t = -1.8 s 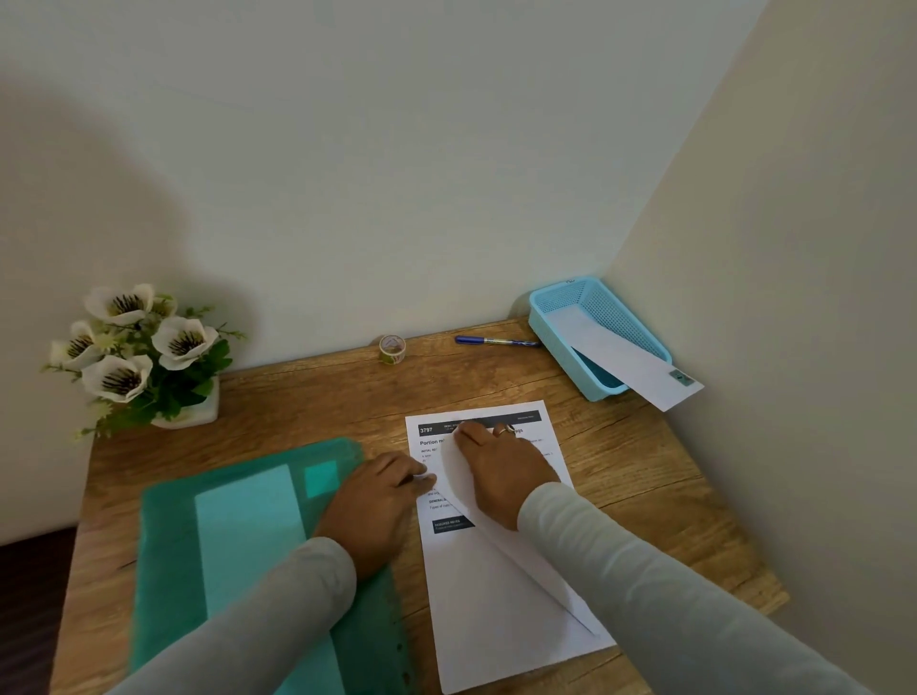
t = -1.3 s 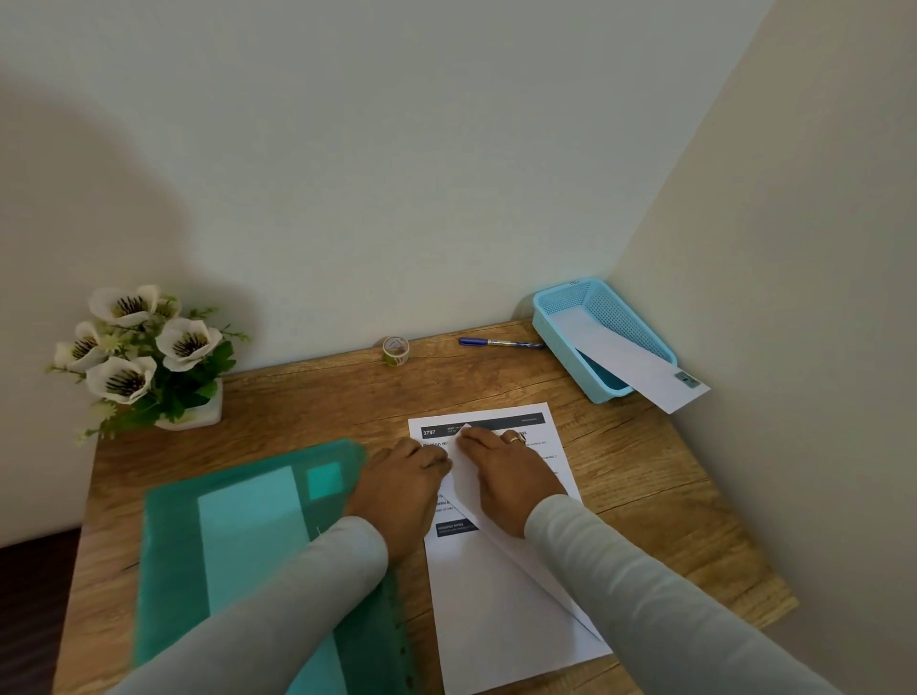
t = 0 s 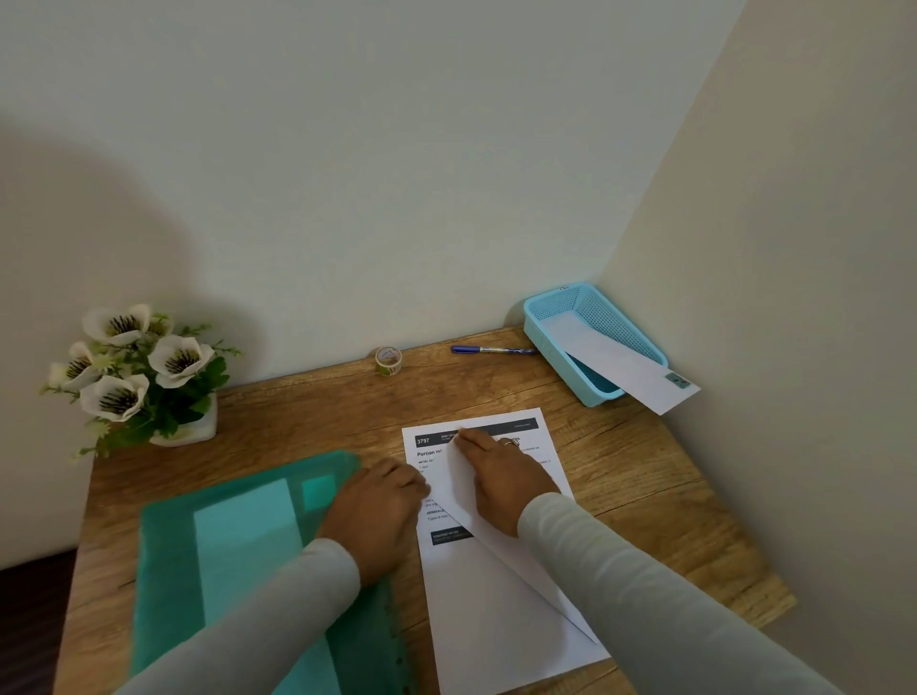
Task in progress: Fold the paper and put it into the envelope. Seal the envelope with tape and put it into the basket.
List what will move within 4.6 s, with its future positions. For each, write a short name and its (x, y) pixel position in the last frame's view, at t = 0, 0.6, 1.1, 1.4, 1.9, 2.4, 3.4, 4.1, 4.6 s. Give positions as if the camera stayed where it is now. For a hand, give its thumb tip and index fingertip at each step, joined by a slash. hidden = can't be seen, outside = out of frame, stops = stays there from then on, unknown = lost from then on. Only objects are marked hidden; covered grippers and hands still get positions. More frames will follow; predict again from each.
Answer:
white envelope: (513, 552) (517, 548) (527, 556) (529, 560) (547, 549) (451, 527) (475, 522) stops
small tape roll: (388, 360) (388, 360) (388, 360) (388, 360) (388, 360) (388, 360) (387, 358) (481, 418) (480, 434)
left hand: (425, 494)/(433, 469) (426, 498)/(433, 470) (427, 506)/(433, 475) (437, 516)/(435, 476) (439, 464)/(448, 441) (371, 484)/(373, 470) (382, 360)/(384, 348) (482, 426)/(476, 438) (474, 453)/(481, 443)
right hand: (479, 486)/(460, 429) (479, 496)/(456, 436) (470, 498)/(478, 432) (502, 535)/(529, 455) (519, 460)/(499, 455) (486, 492)/(481, 459) (491, 499)/(491, 464) (484, 434)/(491, 417) (492, 440)/(494, 428)

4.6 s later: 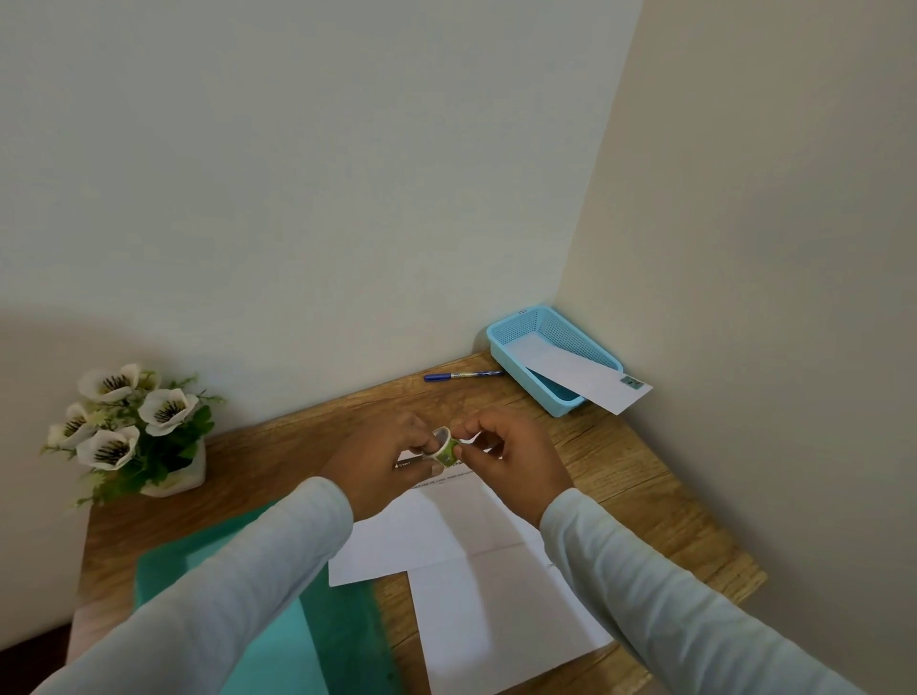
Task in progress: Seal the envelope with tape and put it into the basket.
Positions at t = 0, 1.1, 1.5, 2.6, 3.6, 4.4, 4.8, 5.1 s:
small tape roll: (443, 446) (437, 447) (391, 424) (353, 391) stops
green piece of tape: hidden (451, 456) (478, 455) (504, 483) stops
left hand: (442, 465)/(448, 456) (438, 459)/(437, 450) (394, 427)/(387, 425) (489, 494)/(488, 467) (482, 507)/(487, 483) stops
right hand: (456, 451)/(456, 439) (460, 456)/(463, 456) (487, 454)/(489, 457) (511, 478)/(514, 482) (508, 475)/(509, 481) (503, 477)/(508, 479) (504, 476)/(520, 471) (521, 487)/(517, 470)

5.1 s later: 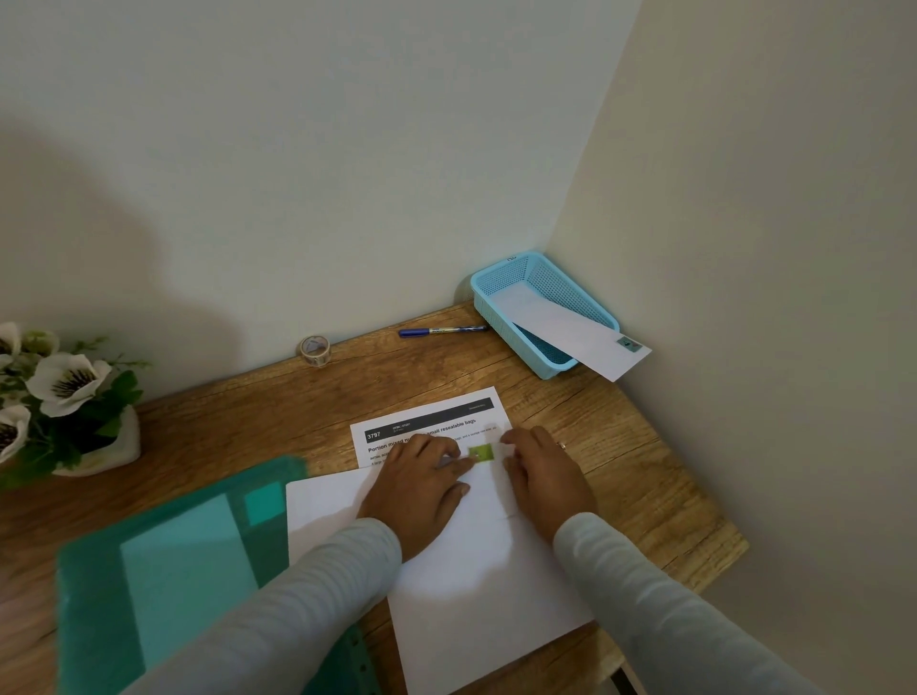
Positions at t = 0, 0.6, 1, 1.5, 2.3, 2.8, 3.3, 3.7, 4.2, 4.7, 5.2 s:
white envelope: (433, 540) (433, 540) (433, 540) (433, 540) (433, 540) (433, 540) (433, 540) (433, 540) (433, 540) (433, 540) (419, 558)
left hand: (463, 480)/(467, 456) (464, 484)/(456, 454) (463, 484)/(456, 457) (462, 482)/(456, 455) (461, 481)/(455, 454) (462, 480)/(456, 455) (462, 481)/(455, 456) (462, 482)/(454, 457) (463, 484)/(456, 458) (471, 492)/(459, 446) (439, 489)/(436, 455)
right hand: (506, 458)/(502, 438) (501, 487)/(488, 437) (485, 490)/(475, 436) (488, 497)/(478, 443) (492, 495)/(490, 432) (487, 510)/(474, 442) (491, 514)/(478, 447) (498, 506)/(496, 442) (492, 520)/(472, 447) (485, 505)/(502, 437) (478, 492)/(503, 437)

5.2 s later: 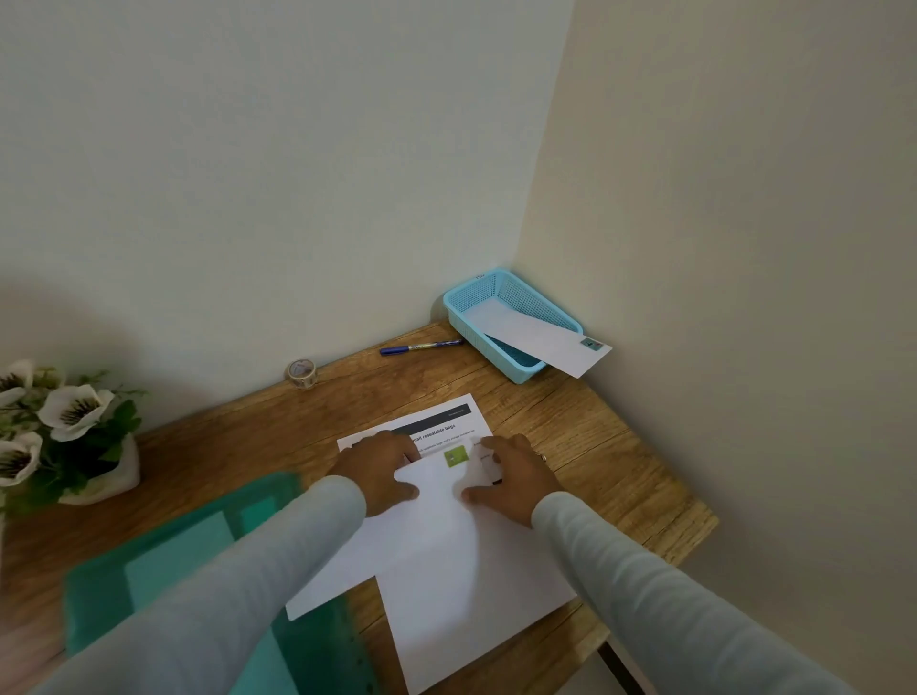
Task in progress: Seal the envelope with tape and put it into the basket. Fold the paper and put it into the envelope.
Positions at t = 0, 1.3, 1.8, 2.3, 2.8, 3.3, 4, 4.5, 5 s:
white envelope: (396, 530) (548, 389) (575, 356) (542, 335) stops
printed sheet of paper: (447, 546) (447, 546) (447, 546) (447, 546) (454, 513) (435, 520) (443, 507) (445, 513) (441, 501)
green piece of tape: (456, 456) (637, 391) (642, 376) (600, 341) stops
left hand: (424, 490)/(419, 459) (452, 356)/(449, 360) (464, 356)/(467, 338) (443, 371)/(444, 352) (422, 450)/(418, 423) (431, 519)/(412, 430) (401, 473)/(386, 397) (392, 425)/(401, 415) (417, 472)/(409, 458)
right hand: (461, 490)/(483, 438) (651, 410)/(645, 410) (648, 391)/(640, 393) (625, 371)/(636, 357) (547, 421)/(545, 414) (416, 532)/(423, 462) (456, 463)/(451, 388) (469, 422)/(462, 398) (459, 478)/(463, 452)

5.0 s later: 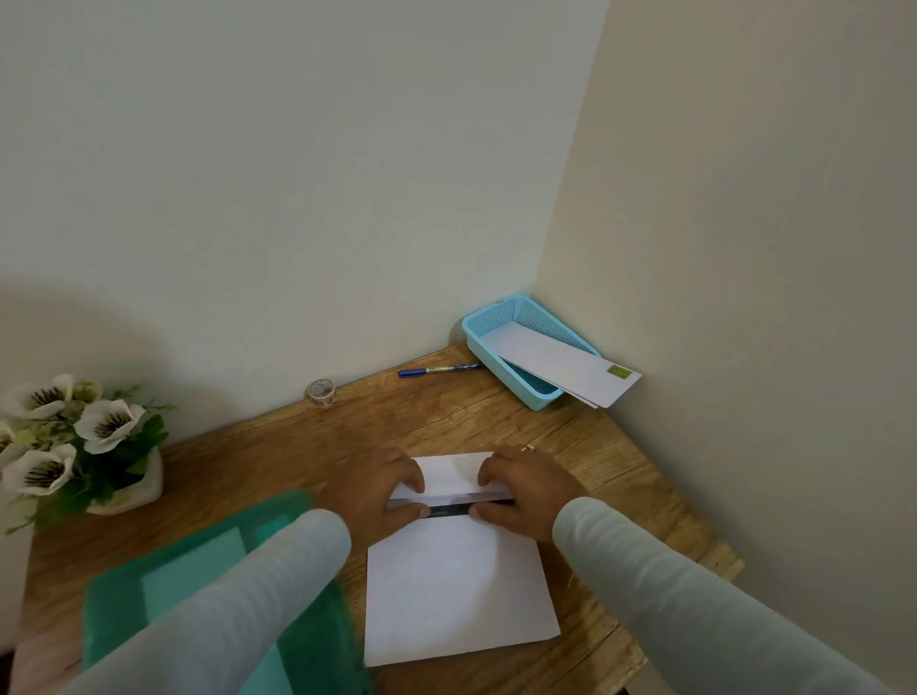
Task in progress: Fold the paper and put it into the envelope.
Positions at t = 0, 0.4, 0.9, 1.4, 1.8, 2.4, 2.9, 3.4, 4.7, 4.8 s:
printed sheet of paper: (454, 530) (453, 530) (453, 535) (460, 523) (461, 537) (450, 539) (458, 538) (461, 538) (456, 505) (452, 508)
left hand: (430, 498)/(424, 483) (426, 490)/(427, 454) (424, 505)/(427, 454) (420, 465)/(426, 447) (443, 511)/(440, 491) (434, 508)/(417, 456) (439, 511)/(415, 456) (431, 513)/(414, 459) (434, 525)/(420, 504) (445, 541)/(425, 510)
right hand: (472, 507)/(478, 480) (481, 493)/(477, 449) (480, 503)/(477, 445) (503, 460)/(494, 450) (477, 511)/(485, 474) (459, 524)/(476, 469) (494, 516)/(513, 458) (500, 510)/(518, 457) (493, 512)/(488, 488) (479, 541)/(483, 499)

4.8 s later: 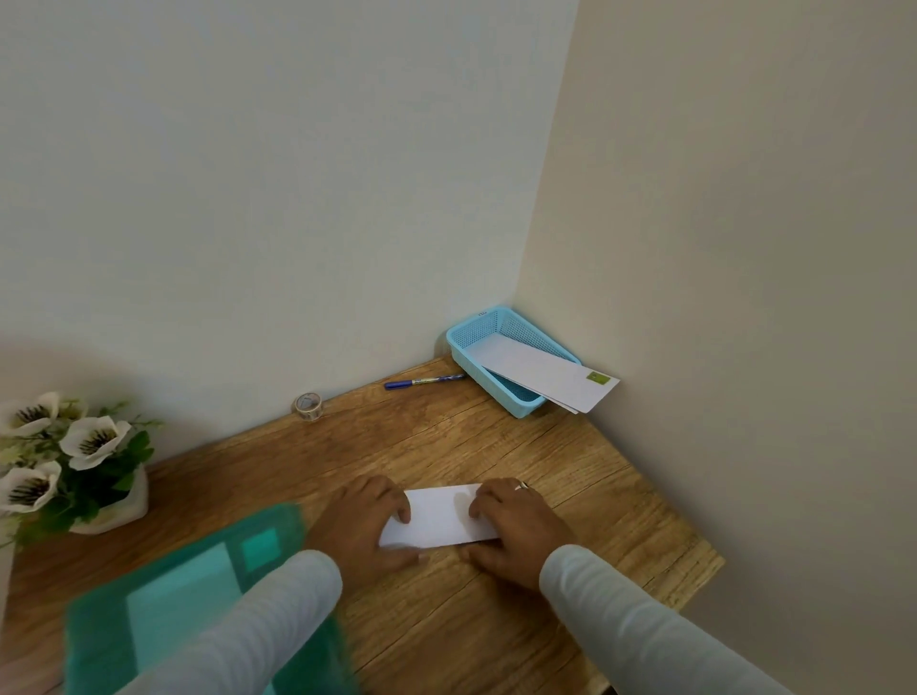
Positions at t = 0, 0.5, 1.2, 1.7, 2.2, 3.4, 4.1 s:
printed sheet of paper: (438, 516) (440, 517) (444, 515) (443, 516) (433, 517) (444, 521) (450, 491)
left hand: (431, 547)/(411, 518) (428, 524)/(417, 474) (419, 529)/(399, 469) (421, 532)/(403, 483) (417, 537)/(398, 498) (423, 554)/(403, 507) (437, 458)/(442, 453)
right hand: (465, 546)/(468, 505) (464, 523)/(468, 486) (475, 524)/(501, 466) (480, 523)/(501, 467) (428, 543)/(447, 480) (475, 539)/(498, 473) (451, 462)/(448, 459)

